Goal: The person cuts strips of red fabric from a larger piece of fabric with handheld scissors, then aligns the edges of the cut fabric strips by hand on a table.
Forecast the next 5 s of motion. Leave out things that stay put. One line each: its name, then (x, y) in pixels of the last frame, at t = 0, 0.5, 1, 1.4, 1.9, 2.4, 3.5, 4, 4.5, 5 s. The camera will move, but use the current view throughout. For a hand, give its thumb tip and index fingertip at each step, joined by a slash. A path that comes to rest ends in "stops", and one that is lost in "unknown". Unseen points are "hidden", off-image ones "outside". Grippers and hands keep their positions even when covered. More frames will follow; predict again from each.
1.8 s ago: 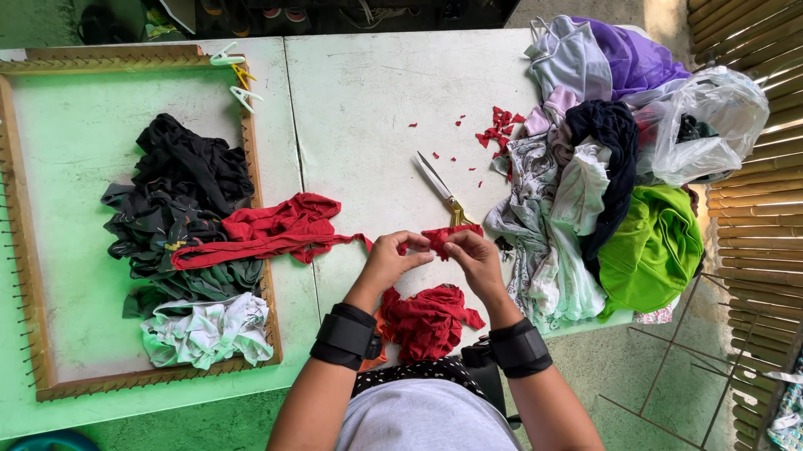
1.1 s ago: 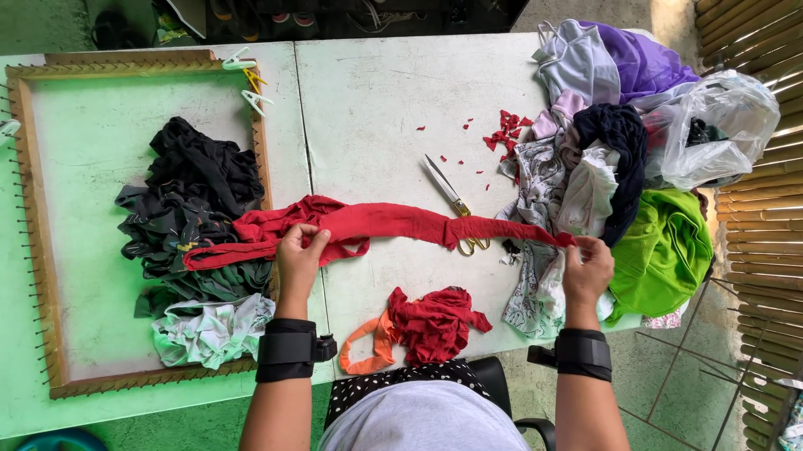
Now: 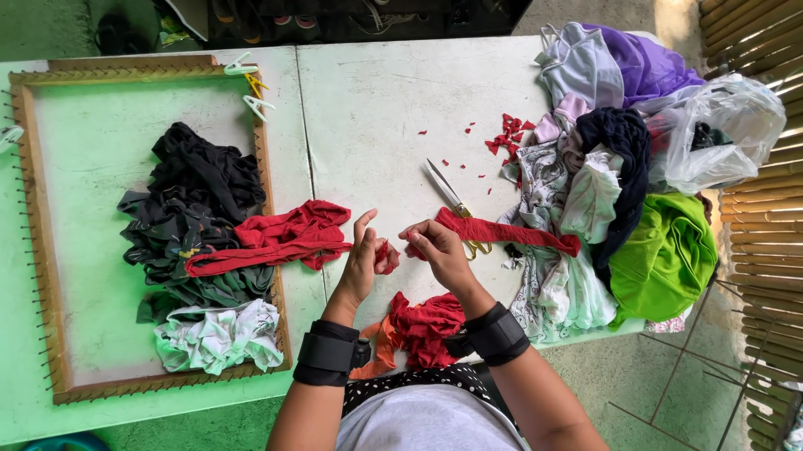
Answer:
long red fabric strip: (384, 256) (398, 257) (399, 248) (402, 248) (401, 247) (404, 243) (403, 247) (404, 249) (403, 253) (404, 245)
left hand: (368, 228)/(379, 212) (386, 231)/(400, 218) (416, 246)/(416, 246) (420, 246)/(416, 243) (415, 242)/(410, 240) (424, 245)/(421, 242) (406, 232)/(408, 231) (419, 249)/(422, 238) (413, 246)/(411, 246) (412, 245)/(412, 243)
right hand: (414, 234)/(409, 236) (421, 229)/(415, 232) (424, 234)/(421, 235) (422, 243)/(420, 242) (426, 240)/(428, 239) (428, 230)/(427, 232) (418, 252)/(420, 247) (420, 246)/(422, 242) (419, 252)/(420, 244) (423, 245)/(420, 239)

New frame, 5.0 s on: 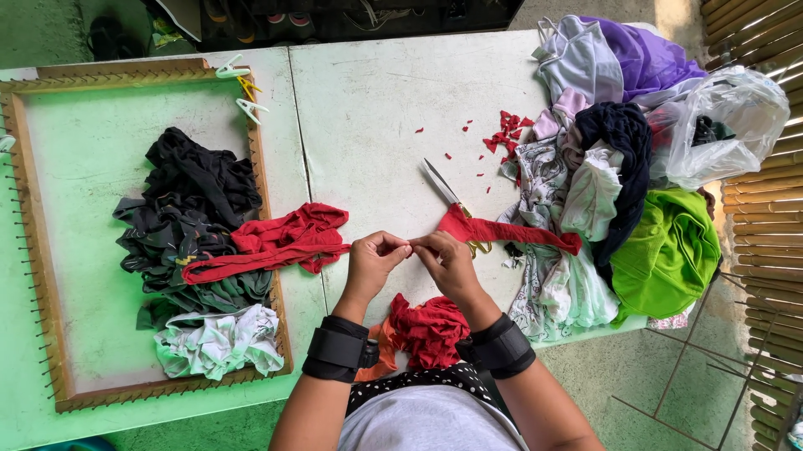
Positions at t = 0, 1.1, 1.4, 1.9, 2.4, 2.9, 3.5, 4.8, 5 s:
long red fabric strip: (400, 248) (402, 252) (402, 253) (403, 247) (398, 247) (397, 254) (397, 259) (381, 234) (385, 228)
left hand: (408, 248)/(408, 246) (407, 242)/(414, 249) (409, 242)/(411, 247) (403, 237)/(402, 239) (410, 241)/(406, 242) (403, 255)/(400, 258) (406, 257)/(405, 262) (371, 233)/(369, 230) (381, 221)/(380, 218)
right hand: (419, 247)/(415, 241) (420, 248)/(416, 242) (421, 249)/(419, 242) (420, 253)/(418, 245) (409, 254)/(405, 255) (411, 263)/(415, 262) (414, 265)/(427, 263) (475, 239)/(475, 217) (473, 245)/(472, 212)

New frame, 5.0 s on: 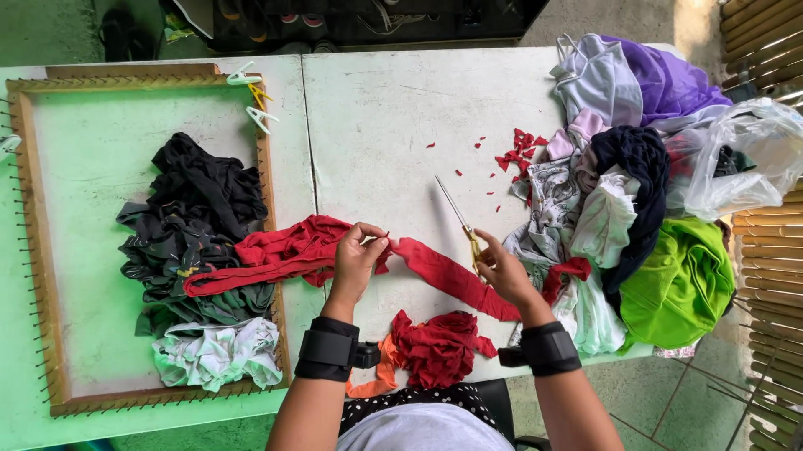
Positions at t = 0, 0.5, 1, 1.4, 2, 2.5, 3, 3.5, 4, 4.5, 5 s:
gold-handled scissors: (467, 229) (427, 267) (436, 261) (455, 247) (434, 227) (436, 265) (426, 265) (424, 264) (419, 262) (433, 238) (469, 204)
long red fabric strip: (389, 248) (396, 253) (402, 254) (413, 261) (410, 259) (404, 244) (407, 240) (401, 241) (394, 242) (383, 267) (381, 275)
left hand: (385, 240)/(384, 238) (400, 240)/(396, 235) (403, 240)/(401, 239) (411, 254)/(417, 247) (419, 269)/(419, 261) (401, 242)/(402, 242) (405, 242)/(408, 242) (399, 242)/(400, 243) (393, 241)/(395, 241) (383, 274)/(383, 253) (381, 293)/(365, 245)
right hand: (477, 265)/(477, 231) (436, 317)/(434, 266) (437, 308)/(438, 268) (442, 280)/(453, 245) (425, 267)/(440, 227) (436, 305)/(443, 260) (429, 310)/(434, 270) (430, 304)/(433, 266) (427, 301)/(427, 266) (440, 271)/(439, 236) (471, 232)/(478, 201)

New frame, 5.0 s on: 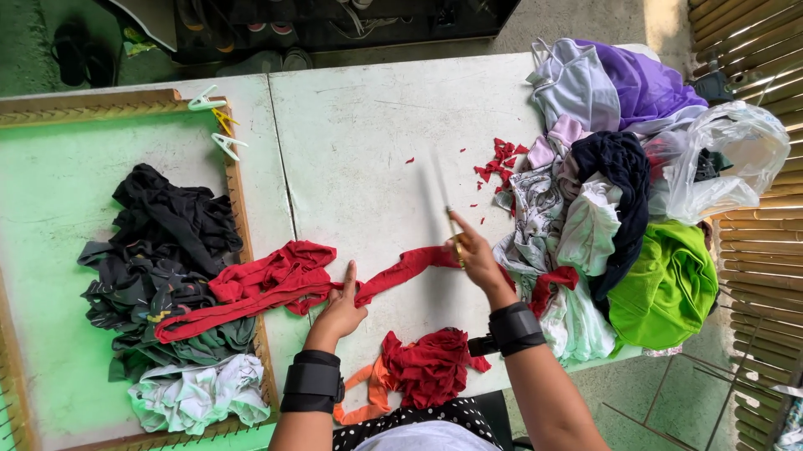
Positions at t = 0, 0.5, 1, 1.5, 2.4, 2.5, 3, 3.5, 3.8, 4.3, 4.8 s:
gold-handled scissors: (449, 215) (478, 200) (469, 193) (463, 194) stops
long red fabric strip: (365, 291) (367, 293) (367, 295) (397, 293) (390, 321) (393, 328) (395, 281) (408, 314) (392, 285) (424, 291) (387, 327)
left hand: (366, 309)/(347, 262) (369, 314)/(345, 265) (365, 314)/(346, 267) (411, 300)/(409, 276) (398, 339)/(400, 328) (418, 345)/(418, 332) (302, 295)/(298, 290) (397, 319)/(392, 310) (328, 307)/(283, 269) (374, 311)/(365, 297) (394, 340)/(383, 302)
right hand: (453, 243)/(458, 212) (481, 235)/(486, 201) (473, 230)/(476, 202) (423, 303)/(422, 279) (434, 360)/(425, 315) (423, 365)/(420, 310) (498, 305)/(517, 281) (502, 299)/(509, 281) (500, 300)/(502, 285) (506, 291)/(506, 275) (394, 342)/(379, 322)

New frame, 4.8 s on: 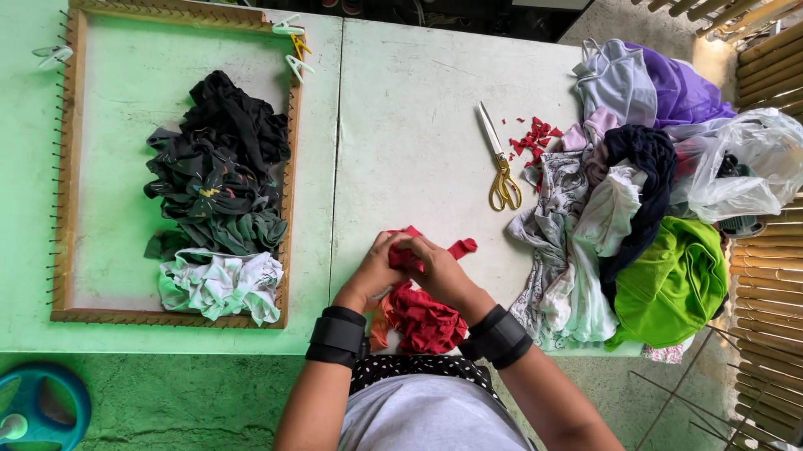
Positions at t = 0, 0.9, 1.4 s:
long red fabric strip: (408, 254) (357, 246) (345, 244)
left hand: (410, 270)/(409, 231) (314, 238)/(286, 219) (312, 244)/(283, 229)
right hand: (411, 269)/(403, 244) (433, 286)/(432, 266) (400, 281)/(384, 241)

